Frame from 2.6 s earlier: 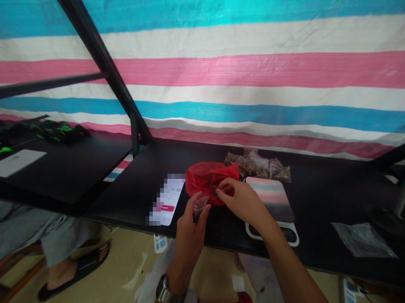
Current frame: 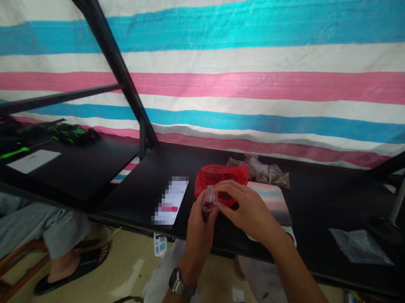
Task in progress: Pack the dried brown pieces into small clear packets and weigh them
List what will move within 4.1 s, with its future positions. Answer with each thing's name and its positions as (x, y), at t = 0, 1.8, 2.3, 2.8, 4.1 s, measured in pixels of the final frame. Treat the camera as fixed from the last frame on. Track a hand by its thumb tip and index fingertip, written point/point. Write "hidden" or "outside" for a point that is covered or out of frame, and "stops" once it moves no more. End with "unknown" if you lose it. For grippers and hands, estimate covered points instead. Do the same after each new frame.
small clear plastic scoop cup: (211, 194) (227, 189) (227, 189) (227, 189) hidden
white-framed screen device on a stand: (399, 202) hidden hidden (400, 175) (400, 175)
left hand: (214, 205)/(206, 191) (216, 199)/(202, 186) (217, 200)/(203, 187) (215, 200)/(203, 190) (211, 212)/(204, 199)

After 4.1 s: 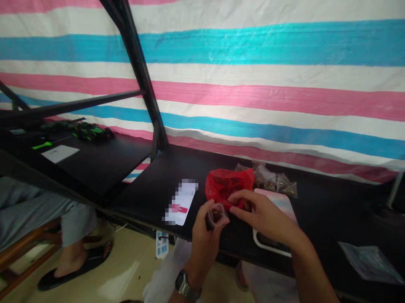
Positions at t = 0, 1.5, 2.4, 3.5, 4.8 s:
red plastic bag: (228, 185) (226, 197) (231, 204) (233, 203) (243, 185)
small clear zip packet: (215, 216) (220, 183) (221, 182) (222, 178) (237, 178)
left hand: (222, 216)/(215, 203) (224, 170)/(220, 176) (222, 168)/(220, 174) (221, 166)/(217, 171) (237, 180)/(235, 164)
right hand: (230, 208)/(226, 201) (234, 184)/(232, 181) (234, 190)/(233, 186) (239, 185)/(235, 183) (257, 173)/(258, 162)

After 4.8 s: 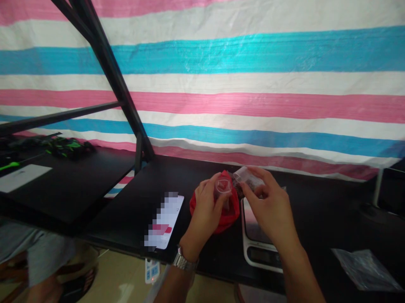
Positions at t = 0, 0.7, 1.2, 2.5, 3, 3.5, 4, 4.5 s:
small clear zip packet: (223, 189) (259, 203) (265, 215) (269, 214) (258, 198) (237, 190) stops
left hand: (223, 191)/(220, 174) (265, 208)/(254, 182) (251, 204)/(255, 201) (272, 213)/(268, 198) (262, 200)/(263, 187) (243, 189)/(241, 176) stops
right hand: (240, 184)/(243, 171) (269, 197)/(265, 202) (279, 199)/(275, 202) (285, 253)/(286, 211) (283, 252)/(292, 210) (286, 243)/(298, 213) (307, 250)/(309, 215) (293, 253)/(293, 215)

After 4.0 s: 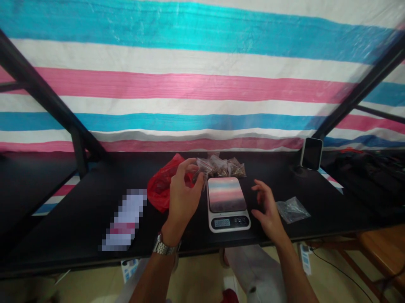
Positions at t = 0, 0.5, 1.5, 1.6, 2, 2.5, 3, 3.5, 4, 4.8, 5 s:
small clear zip packet: (192, 175) (192, 175) (227, 186) (229, 193) (224, 195) (224, 195) (224, 195) (223, 193) (219, 192) stops
left hand: (200, 173)/(195, 160) (200, 173)/(195, 158) (228, 186)/(227, 173) (226, 180)/(223, 169) (196, 169)/(200, 167) (193, 180)/(198, 178) (203, 188)/(209, 188) (210, 185)/(215, 182) (211, 180)/(210, 172) (215, 184)/(215, 182) (217, 184)/(217, 183)
right hand: (255, 210)/(256, 183) (246, 215)/(246, 186) (268, 204)/(276, 197) (270, 205)/(279, 197) (277, 204)/(288, 199) (267, 204)/(271, 199) (248, 175)/(244, 172) (235, 183)/(231, 180) (227, 180)/(227, 172) (226, 180)/(232, 167) (222, 180)/(226, 170)

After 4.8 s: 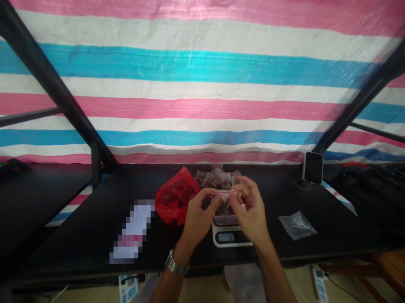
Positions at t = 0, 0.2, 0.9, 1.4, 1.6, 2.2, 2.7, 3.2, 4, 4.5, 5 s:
red plastic bag: (177, 197) (177, 197) (177, 197) (179, 197) (177, 200) (179, 206) (177, 202) (182, 202) (185, 201) (186, 210) (186, 210)
small clear zip packet: (224, 202) (223, 202) (239, 191) (233, 182) (243, 189) (243, 189) (245, 188) (240, 180) (249, 182) (255, 182) (258, 182)
small clear plastic scoop cup: hidden hidden hidden hidden hidden (192, 204) (192, 204) (192, 204) (176, 189) (166, 180) (172, 184)
left hand: (220, 196)/(220, 194) (222, 196)/(222, 196) (216, 193)/(220, 186) (173, 222)/(181, 204) (169, 222)/(185, 214) (168, 229)/(181, 223) (178, 220)/(196, 211) (192, 228)/(201, 220) (194, 208)/(197, 195) (172, 179)/(164, 174) (173, 178)/(167, 172)
right hand: (230, 192)/(236, 180) (226, 193)/(230, 183) (246, 183)/(249, 177) (225, 178)/(223, 175) (194, 196)/(189, 192) (205, 193)/(199, 189) (247, 178)/(246, 179) (239, 178)/(239, 178) (243, 175)/(247, 174) (252, 175)/(254, 174) (257, 176)/(259, 175)

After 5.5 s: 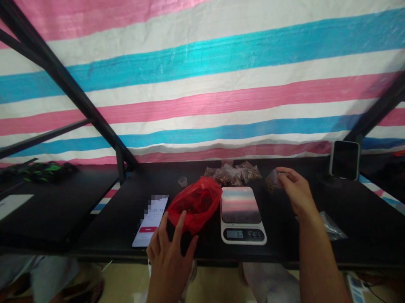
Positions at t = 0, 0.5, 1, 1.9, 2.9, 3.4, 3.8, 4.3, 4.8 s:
red plastic bag: (196, 205) (197, 202) (191, 198) (191, 198) (194, 200) (192, 200) (189, 202) (191, 205) (191, 205)
small clear zip packet: (273, 181) (252, 180) (244, 186) (217, 206) (206, 190) (195, 194) (193, 198) (193, 194) (193, 192)
left hand: (188, 234)/(186, 215) (178, 227)/(193, 212) (237, 203)/(239, 201) (215, 204)/(210, 215) (188, 215)/(191, 206) (177, 222)/(195, 213) (179, 206)/(188, 193) (185, 195)/(195, 194) (185, 193)/(195, 194)
right hand: (276, 174)/(275, 169) (258, 172)/(252, 170) (242, 182)/(249, 169) (211, 199)/(213, 185) (204, 188)/(206, 181) (198, 190)/(193, 189) (195, 194)/(191, 190) (197, 192)/(196, 188) (199, 194)/(197, 184)

